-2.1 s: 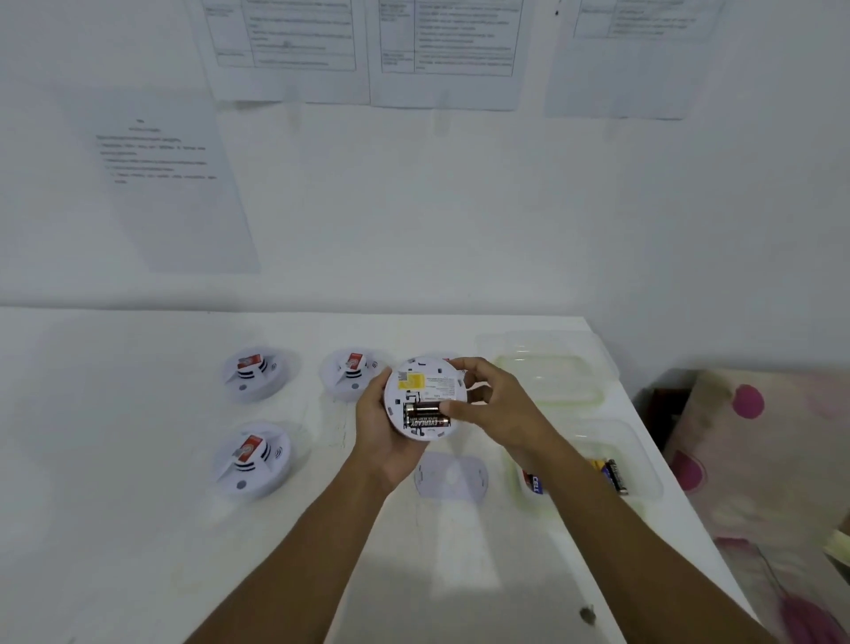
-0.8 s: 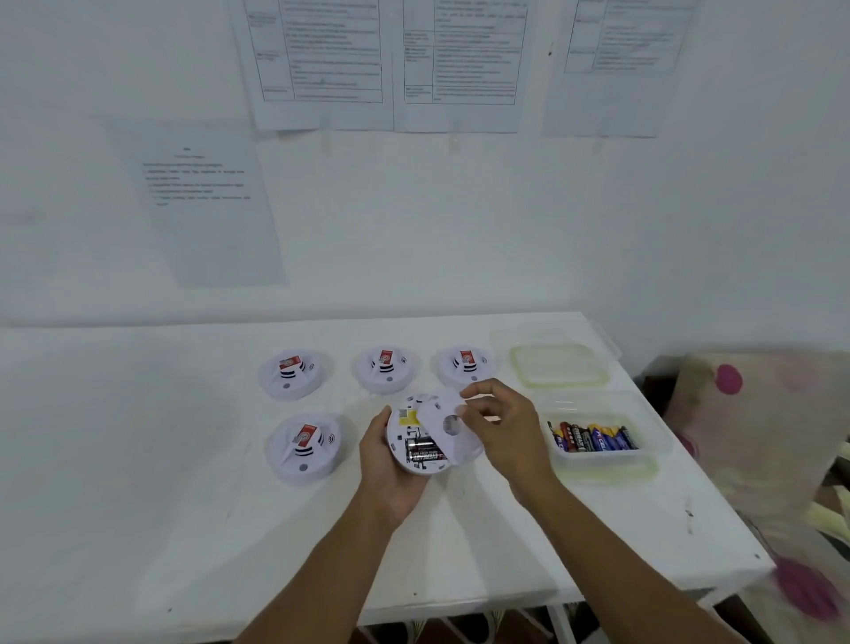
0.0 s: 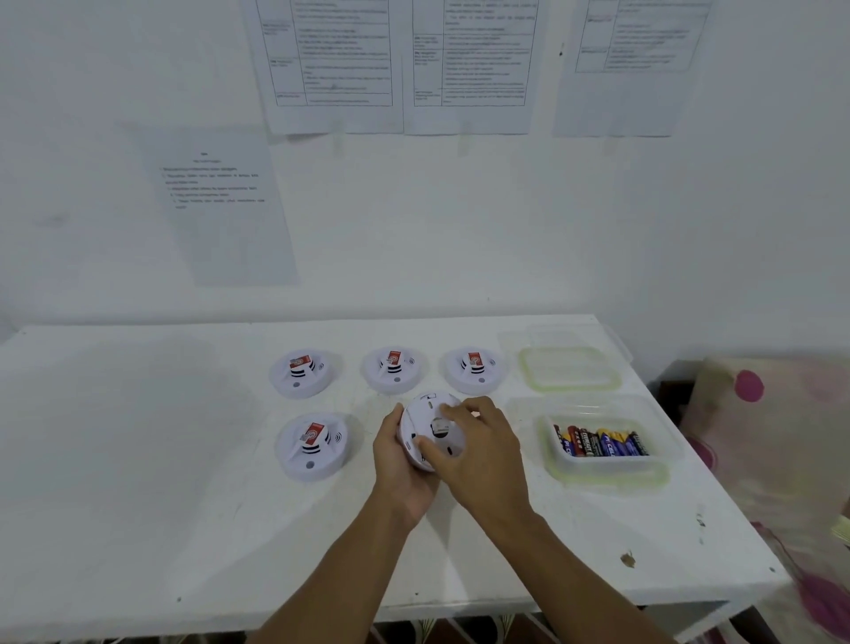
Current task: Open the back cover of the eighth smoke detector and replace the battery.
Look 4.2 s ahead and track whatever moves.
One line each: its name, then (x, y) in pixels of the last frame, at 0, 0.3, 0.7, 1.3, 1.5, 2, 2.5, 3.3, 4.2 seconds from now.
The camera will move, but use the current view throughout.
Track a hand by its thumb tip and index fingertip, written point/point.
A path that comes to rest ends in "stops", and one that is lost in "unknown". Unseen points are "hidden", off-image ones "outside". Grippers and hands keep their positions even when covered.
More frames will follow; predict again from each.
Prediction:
round white smoke detector: (430, 430) (429, 427) (430, 425) (446, 420) (455, 420) (465, 441) stops
left hand: (406, 408)/(442, 403) (406, 404)/(439, 400) (404, 404)/(438, 398) (406, 392)/(428, 383) (425, 426)/(436, 417) (444, 452)/(440, 420) stops
right hand: (419, 438)/(440, 406) (418, 428)/(442, 402) (420, 416)/(447, 405) (471, 411)/(460, 416) (482, 419)/(478, 403) (474, 470)/(486, 419) (475, 475)/(486, 420) (475, 473)/(485, 418) (485, 456)/(483, 418)

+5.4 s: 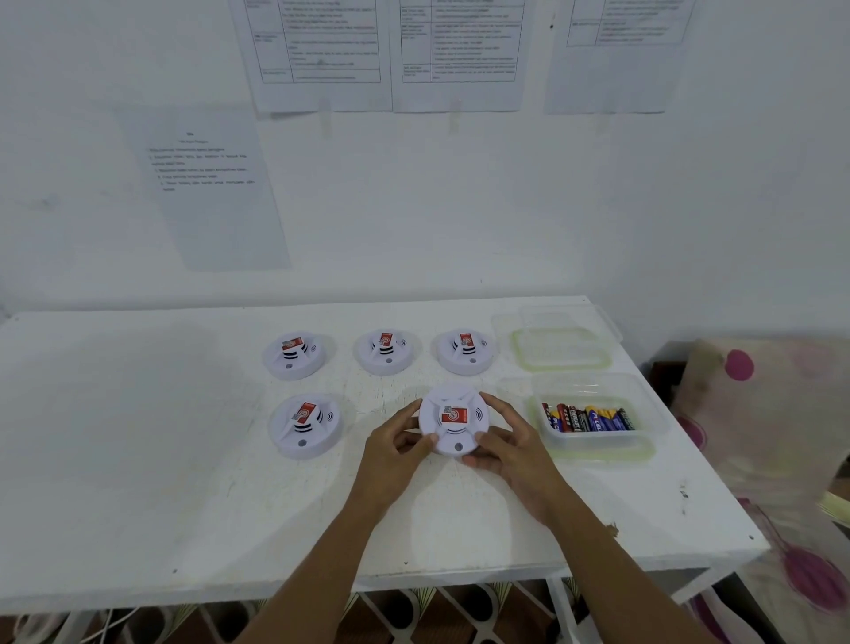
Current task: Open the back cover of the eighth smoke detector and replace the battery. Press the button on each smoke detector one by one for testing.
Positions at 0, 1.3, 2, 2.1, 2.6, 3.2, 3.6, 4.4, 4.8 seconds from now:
left hand: (436, 434)/(430, 399) (441, 450)/(429, 400) (448, 452)/(431, 414) (448, 452)/(427, 412) (418, 451)/(404, 405) (298, 467)/(268, 398) (287, 451)/(281, 404) (279, 436)/(277, 396) (280, 436)/(278, 396)
right hand: (472, 436)/(474, 400) (469, 455)/(479, 398) (466, 454)/(476, 414) (468, 455)/(478, 415) (470, 451)/(477, 408) (324, 447)/(345, 420) (289, 442)/(322, 407) (290, 447)/(323, 400) (295, 447)/(318, 399)

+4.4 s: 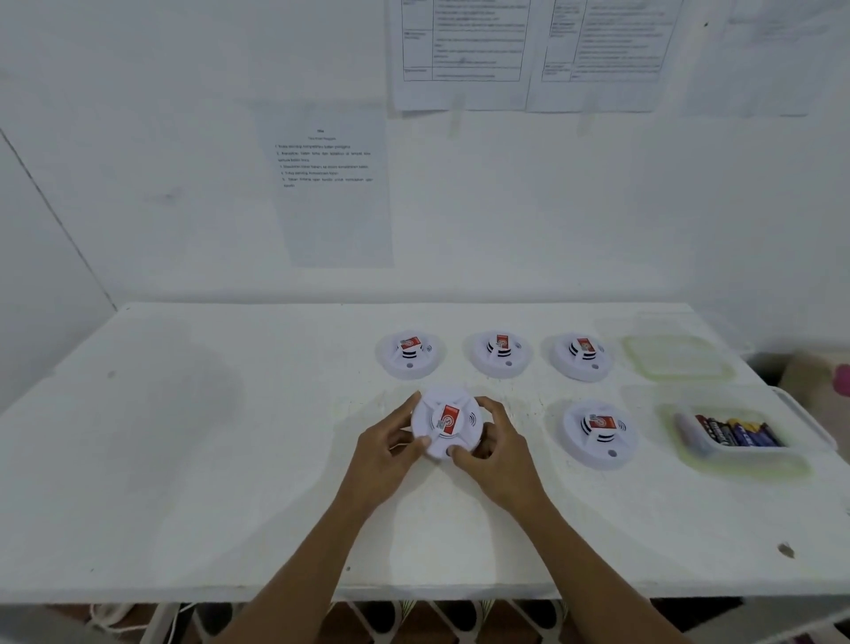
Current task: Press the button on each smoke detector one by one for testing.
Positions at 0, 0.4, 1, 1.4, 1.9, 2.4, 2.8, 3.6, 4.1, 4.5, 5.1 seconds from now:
left hand: (430, 437)/(423, 396) (430, 437)/(420, 397) (439, 452)/(426, 398) (436, 451)/(425, 407) (438, 449)/(430, 412) (440, 451)/(429, 412) (440, 451)/(429, 411) (439, 451)/(428, 411) (439, 454)/(429, 410) (447, 460)/(433, 419) (439, 454)/(427, 414)
right hand: (447, 449)/(467, 403) (447, 449)/(468, 401) (457, 457)/(467, 402) (456, 453)/(470, 406) (459, 452)/(471, 404) (458, 454)/(470, 407) (460, 457)/(471, 407) (458, 456)/(470, 408) (458, 458)/(466, 415) (457, 461)/(465, 418) (466, 445)/(470, 407)

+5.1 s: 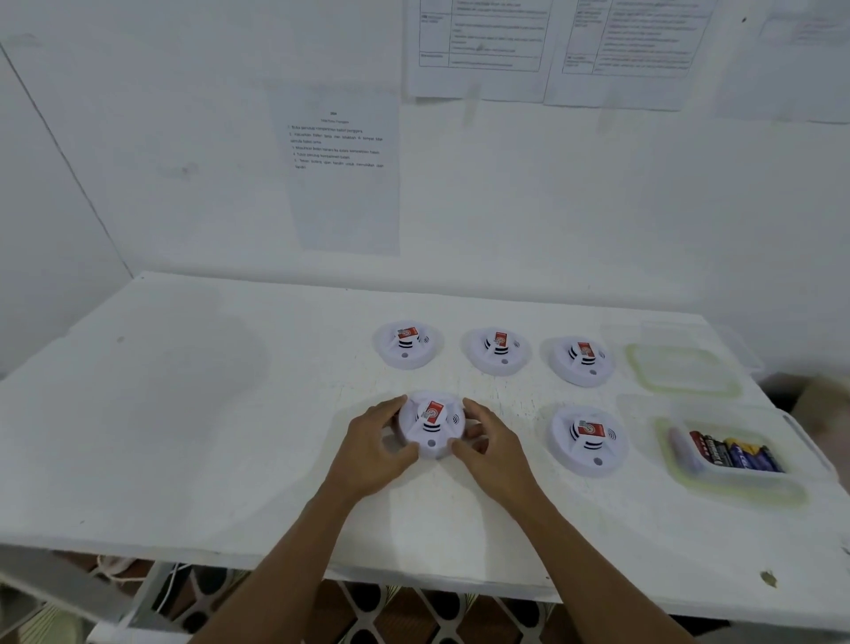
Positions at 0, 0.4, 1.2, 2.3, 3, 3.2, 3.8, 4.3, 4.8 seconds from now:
round white smoke detector: (406, 343) (406, 343) (411, 310) (418, 294) (419, 295) (418, 295) (415, 304) (414, 321) (414, 327)
left hand: (420, 445)/(414, 405) (389, 401)/(381, 373) (408, 341)/(396, 293) (407, 307)/(404, 274) (407, 307)/(403, 278) (408, 307)/(403, 277) (406, 311)/(401, 283) (403, 333)/(394, 309) (402, 340)/(394, 316)
right hand: (450, 439)/(458, 401) (443, 382)/(447, 371) (409, 330)/(435, 307) (421, 315)/(433, 281) (420, 313)/(435, 280) (421, 314)/(435, 281) (422, 321)/(434, 290) (422, 340)/(434, 306) (425, 350)/(434, 315)

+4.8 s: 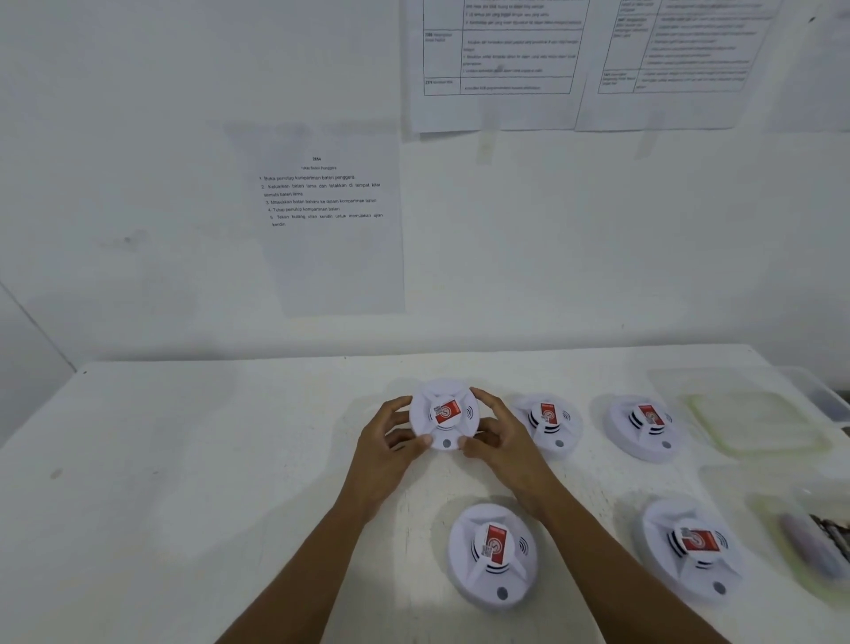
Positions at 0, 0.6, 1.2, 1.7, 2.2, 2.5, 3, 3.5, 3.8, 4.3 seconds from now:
round white smoke detector: (445, 414) (444, 416) (445, 415) (444, 416) (445, 417) (444, 417) (430, 426) (434, 427) (427, 428) (427, 428)
left hand: (432, 434)/(416, 400) (432, 436)/(418, 401) (432, 437)/(417, 400) (432, 437)/(417, 401) (431, 437)/(417, 402) (430, 438)/(416, 402) (418, 438)/(408, 420) (429, 433)/(406, 399) (510, 432)/(501, 393) (537, 440)/(535, 393)
right hand: (461, 442)/(466, 395) (462, 441)/(468, 395) (461, 443)/(468, 395) (461, 441)/(468, 395) (463, 442)/(467, 397) (462, 441)/(466, 398) (448, 446)/(455, 415) (465, 435)/(469, 406) (567, 412)/(559, 394) (564, 438)/(577, 397)

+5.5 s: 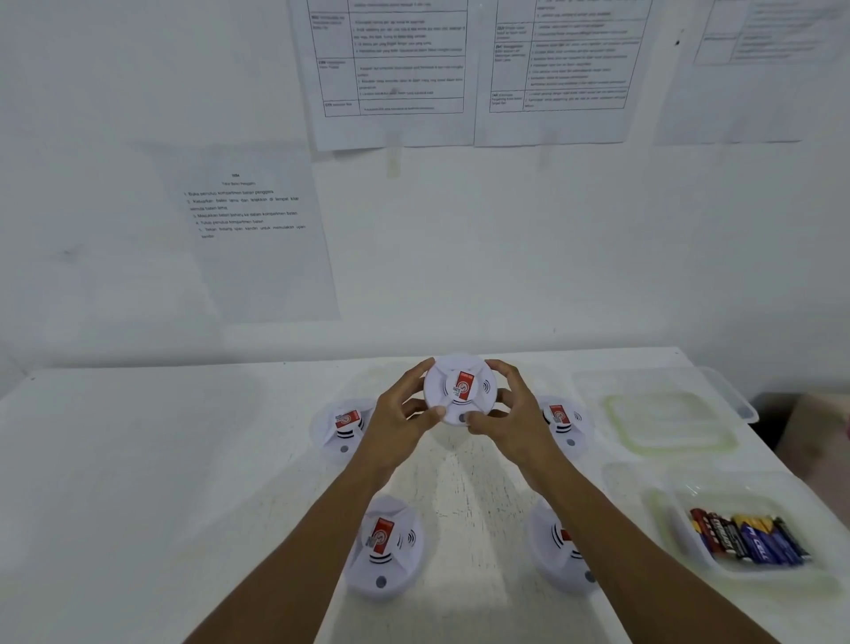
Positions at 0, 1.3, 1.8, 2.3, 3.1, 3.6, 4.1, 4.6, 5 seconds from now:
round white smoke detector: (461, 389) (462, 392) (460, 391) (456, 391) (457, 393) (458, 393) (456, 400) (455, 422) (454, 426)
left hand: (449, 403)/(436, 362) (449, 409)/(438, 366) (449, 403)/(439, 363) (445, 403)/(435, 365) (447, 410)/(431, 368) (447, 410)/(430, 368) (447, 413)/(432, 373) (440, 438)/(427, 398) (440, 438)/(433, 434)
right hand: (459, 412)/(483, 367) (461, 415)/(483, 369) (468, 409)/(483, 367) (466, 408)/(478, 368) (470, 411)/(480, 373) (469, 411)/(479, 373) (466, 416)/(478, 378) (466, 439)/(472, 407) (470, 438)/(469, 426)

